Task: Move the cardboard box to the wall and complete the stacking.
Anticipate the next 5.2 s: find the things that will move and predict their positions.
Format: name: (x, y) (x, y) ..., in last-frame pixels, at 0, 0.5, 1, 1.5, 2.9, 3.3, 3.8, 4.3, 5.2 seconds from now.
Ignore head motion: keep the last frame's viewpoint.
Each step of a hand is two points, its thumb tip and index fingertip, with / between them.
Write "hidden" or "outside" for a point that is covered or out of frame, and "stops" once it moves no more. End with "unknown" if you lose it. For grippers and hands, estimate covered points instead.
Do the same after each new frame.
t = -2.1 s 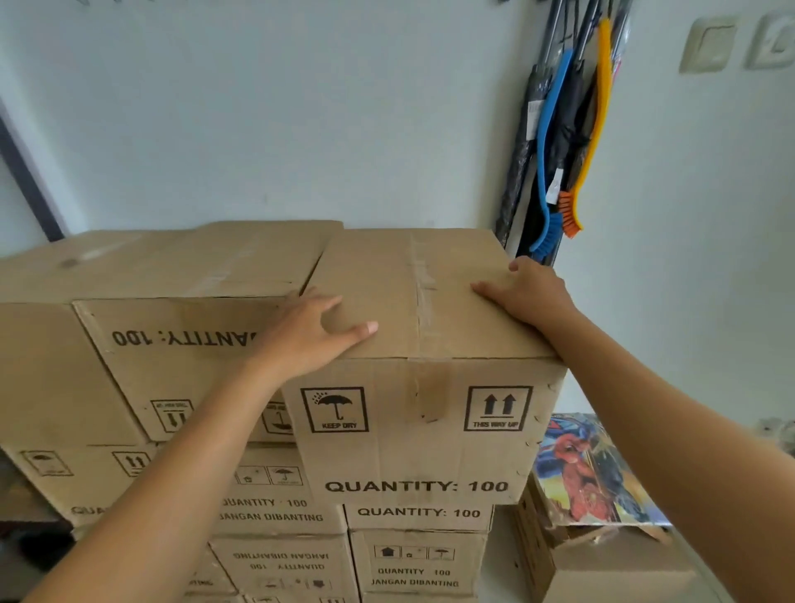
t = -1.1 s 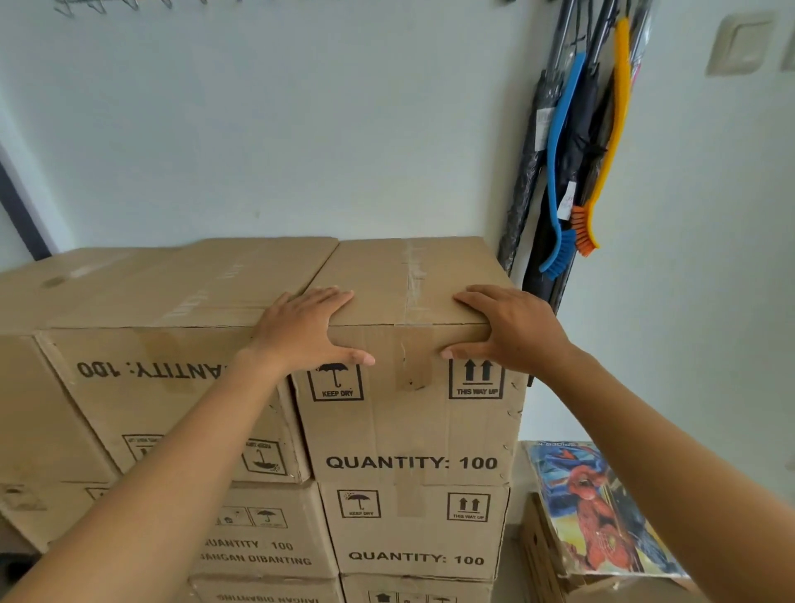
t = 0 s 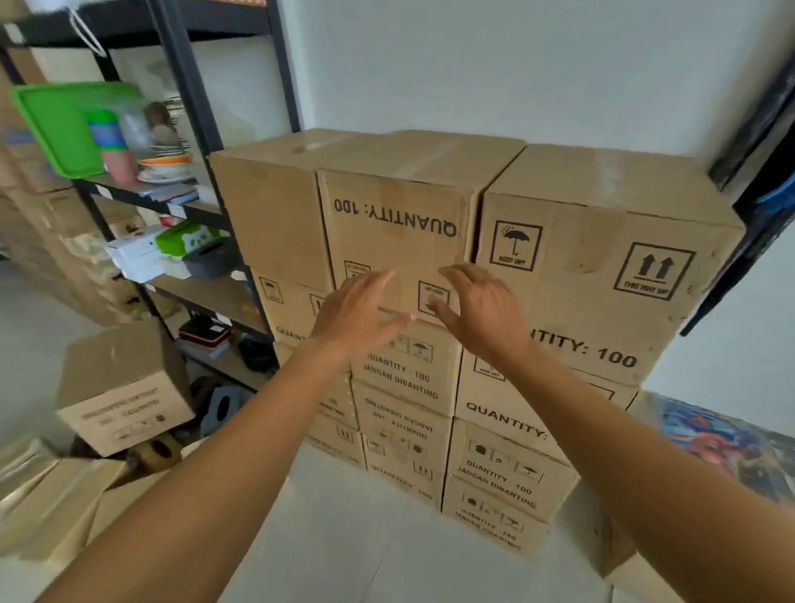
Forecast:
large cardboard box with upside-down JANGAN DIBANTING print: (124, 388) (124, 388) (124, 388) (124, 388) (119, 372) (119, 377) (104, 370) (17, 344) outside
left hand: (416, 310)/(391, 262) (133, 468)/(115, 424) outside outside (85, 373)/(59, 374) (85, 379)/(54, 380) (71, 372)/(39, 375) outside outside
right hand: (431, 297)/(442, 268) (160, 459)/(194, 412) outside/(15, 485) outside/(12, 404) (125, 361)/(149, 345) (126, 365)/(151, 344) (111, 356)/(135, 336) (21, 334)/(70, 307) outside

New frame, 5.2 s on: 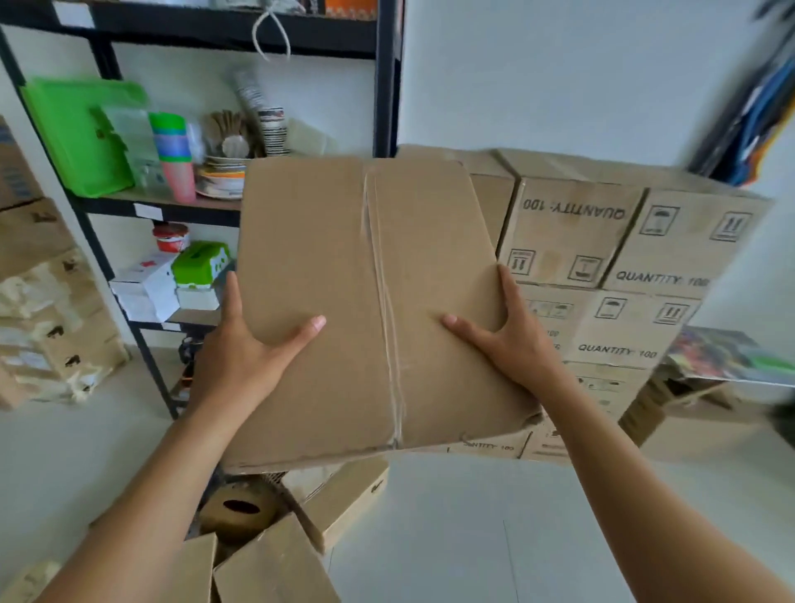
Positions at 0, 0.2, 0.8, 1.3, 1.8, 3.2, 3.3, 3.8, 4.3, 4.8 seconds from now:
large cardboard box with upside-down JANGAN DIBANTING print: (379, 311) (481, 320) (557, 176) (521, 86) (489, 99) (478, 102) (478, 99) (474, 99) (473, 97) (478, 88)
left hand: (322, 318)/(231, 267) (415, 318)/(316, 256) (498, 164)/(406, 103) (480, 56)/(413, 4) (468, 18)/(434, 17) (467, 32)/(444, 8) (466, 32)/(443, 2) (454, 91)/(441, 52) (454, 96)/(438, 54) (449, 124)/(426, 92)
right hand: (447, 315)/(501, 257) (557, 327)/(618, 263) (641, 180)/(717, 123) (586, 69)/(645, 37) (551, 29)/(582, 28) (511, 45)/(533, 13) (509, 43)/(534, 10) (500, 92)/(515, 61) (497, 96)/(512, 63) (480, 124)/(497, 91)

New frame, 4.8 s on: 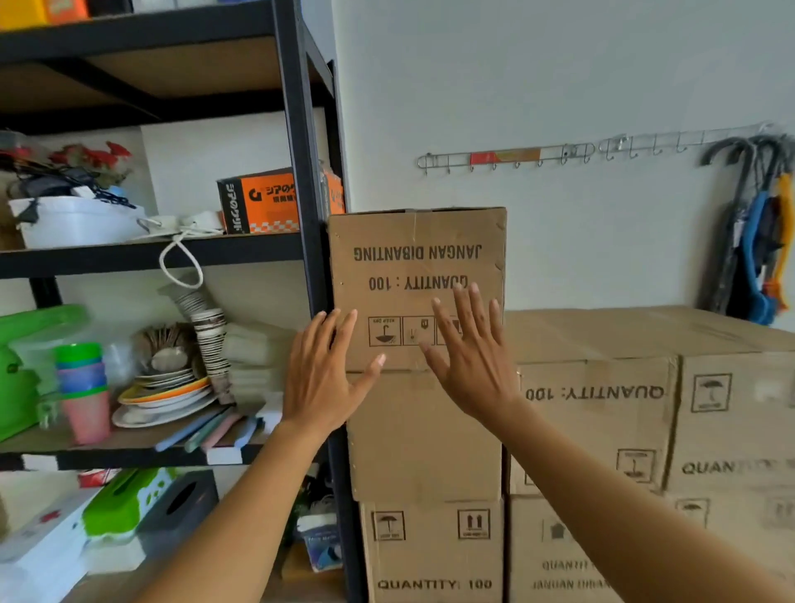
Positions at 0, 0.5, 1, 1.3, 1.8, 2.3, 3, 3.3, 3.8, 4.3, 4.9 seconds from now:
left hand: (380, 353)/(349, 312) (290, 549)/(259, 473) outside outside unknown
right hand: (426, 343)/(441, 297) (334, 551)/(357, 463) outside outside outside outside outside outside outside outside outside

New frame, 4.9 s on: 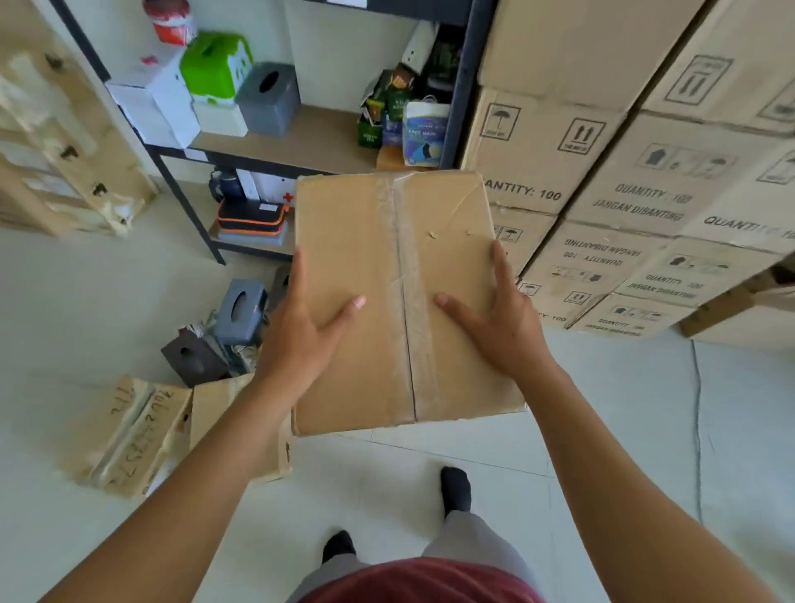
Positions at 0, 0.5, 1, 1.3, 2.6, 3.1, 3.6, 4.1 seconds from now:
small cardboard box with white barcode labels: (402, 302) (612, 198) outside outside outside outside outside outside
left hand: (362, 295)/(295, 239) (559, 159)/(486, 35) outside outside outside outside outside outside
right hand: (441, 294)/(499, 238) (681, 193)/outside outside outside outside outside outside outside

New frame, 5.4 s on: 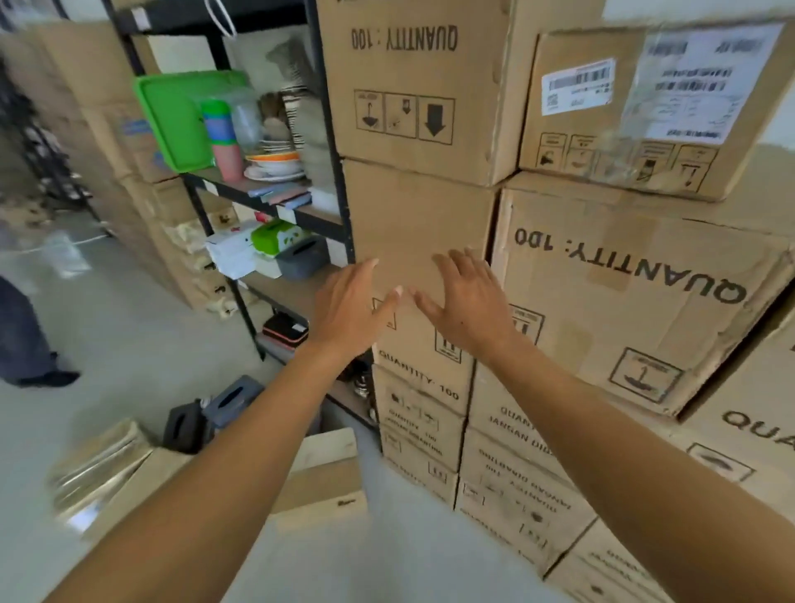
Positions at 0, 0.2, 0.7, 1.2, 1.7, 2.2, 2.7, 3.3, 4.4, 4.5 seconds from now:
small cardboard box with wide clear tape: (134, 491) (134, 491) (134, 491) (134, 491) (134, 491) (134, 491) (134, 491) (144, 502) (65, 421) (51, 416)
left hand: (397, 285)/(375, 254) (303, 354)/(283, 326) (29, 564)/(17, 533) outside outside (5, 480)/(15, 470) (102, 500)/(111, 484) (125, 509)/(131, 483) (45, 414)/(61, 384) (32, 407)/(53, 374)
right hand: (412, 287)/(438, 256) (322, 358)/(349, 318) (47, 548)/(97, 495) (8, 509)/(48, 475) (34, 473)/(67, 452) (36, 473)/(75, 462) (128, 503)/(159, 492) (146, 513)/(176, 495) (70, 423)/(123, 402) (51, 419)/(106, 396)

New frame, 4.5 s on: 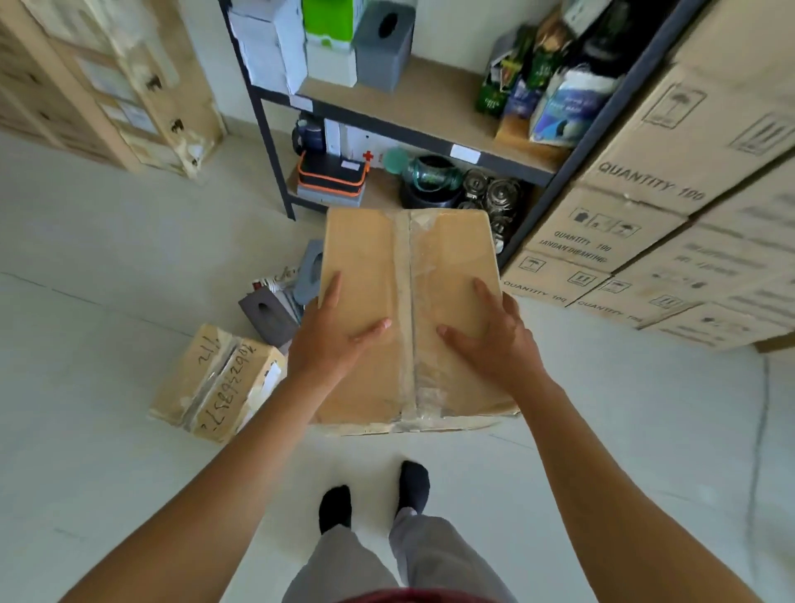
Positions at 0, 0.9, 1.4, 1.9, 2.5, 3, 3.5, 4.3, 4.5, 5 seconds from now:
small cardboard box with wide clear tape: (412, 320) outside outside outside outside outside outside outside outside outside
left hand: (389, 316)/(336, 267) outside outside outside outside outside outside outside outside outside
right hand: (441, 322)/(480, 274) outside outside outside outside outside outside outside outside outside

